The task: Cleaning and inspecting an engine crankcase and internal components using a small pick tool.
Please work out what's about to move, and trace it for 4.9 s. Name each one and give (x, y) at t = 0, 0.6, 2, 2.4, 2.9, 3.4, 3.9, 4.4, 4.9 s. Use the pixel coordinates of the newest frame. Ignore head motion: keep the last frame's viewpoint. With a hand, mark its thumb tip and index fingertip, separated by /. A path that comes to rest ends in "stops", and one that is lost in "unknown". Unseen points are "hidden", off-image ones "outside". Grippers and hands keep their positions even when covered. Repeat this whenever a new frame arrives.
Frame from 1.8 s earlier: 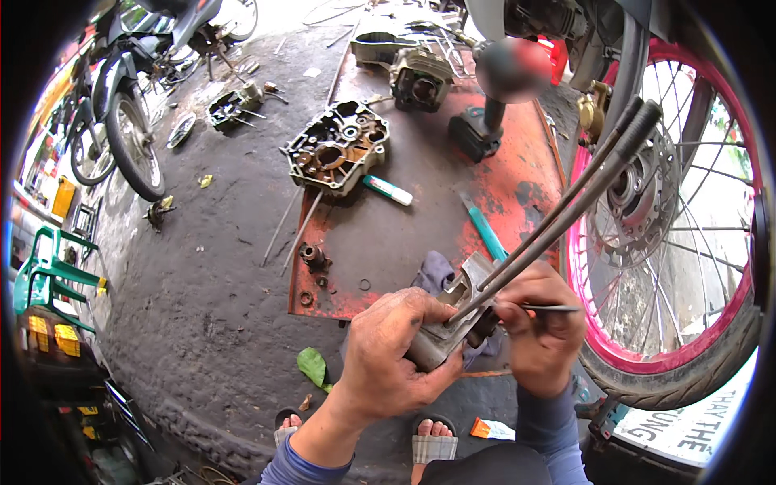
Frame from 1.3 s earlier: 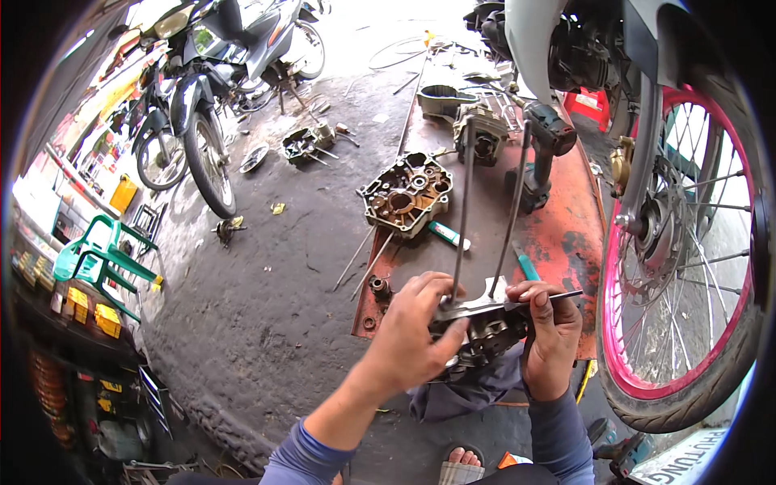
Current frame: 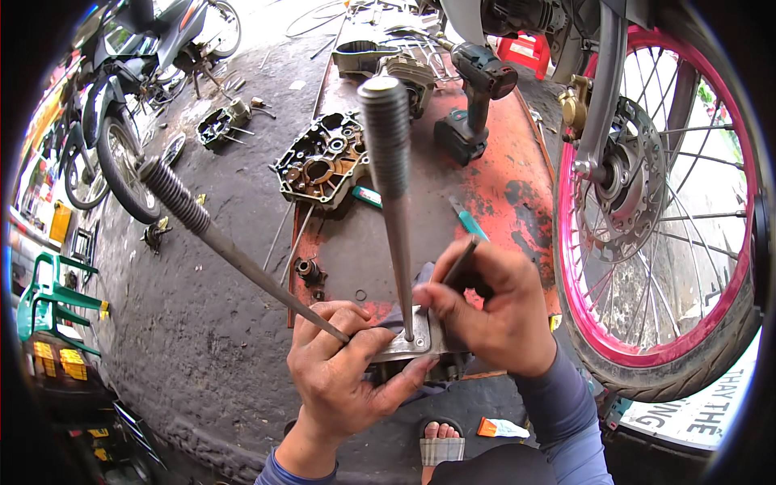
silver crankcase half with two long studs: (406, 343) (375, 315) outside outside outside outside outside outside (335, 463)
red air blow gun on a yellow hose: hidden hidden (253, 482) (253, 482) (253, 482) outside outside hidden outside
left hand: (424, 358)/(389, 338) (320, 272)/(307, 299) unknown
right hand: (418, 293)/(438, 290) (505, 303)/(513, 296) (140, 351)/(161, 352) (217, 480)/(213, 471) (240, 450)/(243, 446) outside outside unknown

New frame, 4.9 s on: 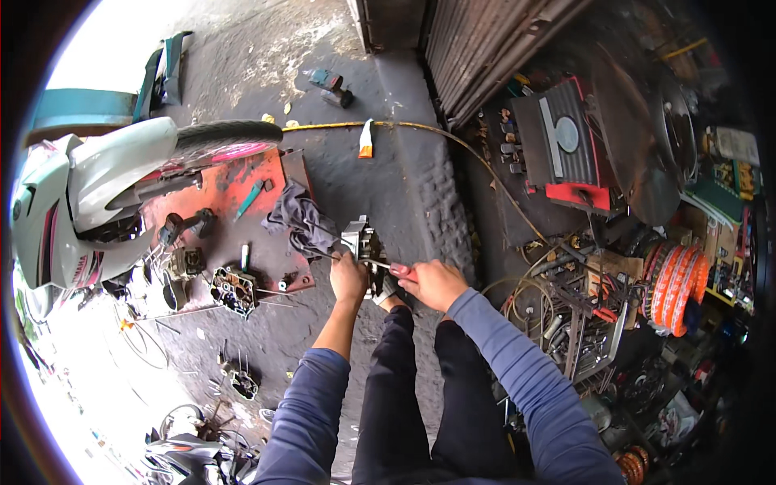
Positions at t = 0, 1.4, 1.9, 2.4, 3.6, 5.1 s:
silver crankcase half with two long studs: (364, 255) (393, 225) (391, 239) (395, 244) (512, 279) (389, 210)
red air blow gun on a yellow hose: (400, 270) (479, 213) (455, 192) (470, 227) (569, 238) (434, 229)
left hand: (359, 259)/(352, 260) (374, 259)/(371, 256) (371, 274)/(367, 269) (374, 277)/(372, 274) (460, 332)/(456, 301) (406, 230)/(390, 224)
right hand: (405, 275)/(420, 272) (481, 222)/(494, 224) (458, 198)/(469, 199) (475, 237)/(486, 231) (582, 260)/(551, 255) (444, 228)/(454, 232)

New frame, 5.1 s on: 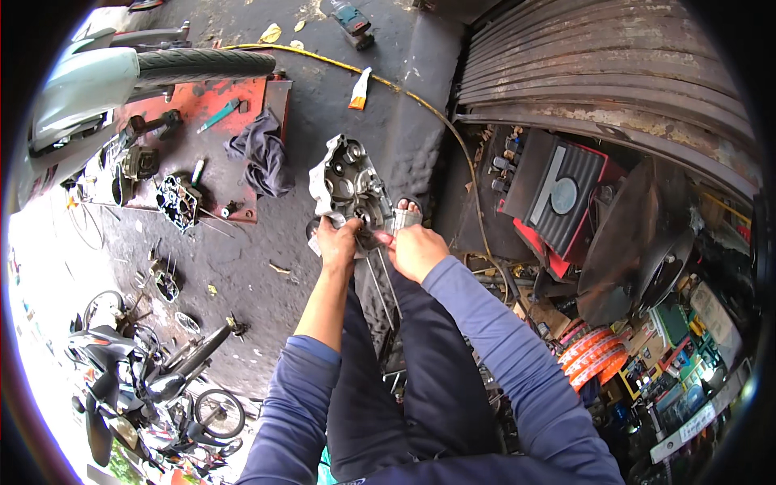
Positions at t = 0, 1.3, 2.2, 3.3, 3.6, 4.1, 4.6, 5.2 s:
silver crankcase half with two long studs: (350, 192) (339, 203) (347, 224) (360, 233) (368, 253) (349, 347) (431, 474) outside
red air blow gun on a yellow hose: (384, 238) (403, 274) (389, 257) (393, 249) (426, 262) (444, 361) hidden hidden
left hand: (359, 221)/(345, 205) (335, 236)/(327, 217) (339, 264)/(337, 244) (363, 258)/(363, 250) (364, 270)/(363, 255) (314, 366)/(331, 337) (427, 478)/(441, 469) outside
right hand: (394, 241)/(403, 246) (409, 281)/(423, 283) (397, 258)/(408, 258) (389, 263)/(401, 258) (417, 280)/(421, 273) (407, 370)/(412, 368) (331, 438)/(328, 429) (419, 481)/(414, 483)

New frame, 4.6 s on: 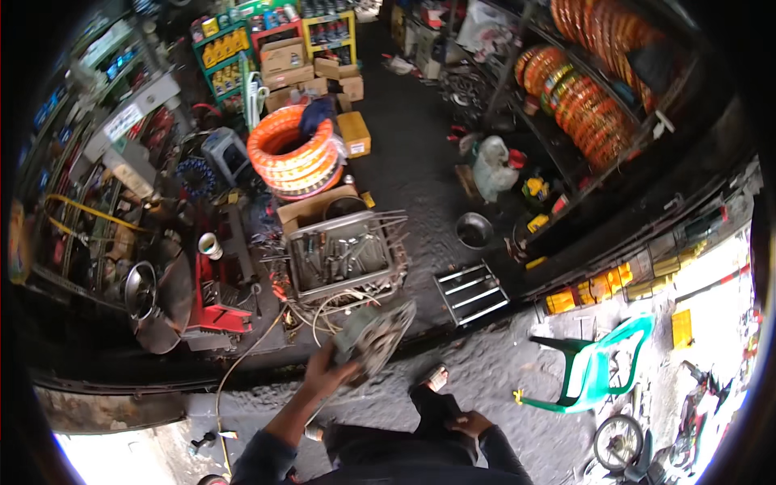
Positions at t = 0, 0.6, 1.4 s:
silver crankcase half with two long studs: (372, 339) (513, 177) (420, 163)
left hand: (355, 359)/(351, 335) (514, 192)/(504, 180) (378, 191)/(380, 195)
right hand: (446, 427)/(453, 422) (519, 251)/(531, 252) (464, 157)/(464, 150)

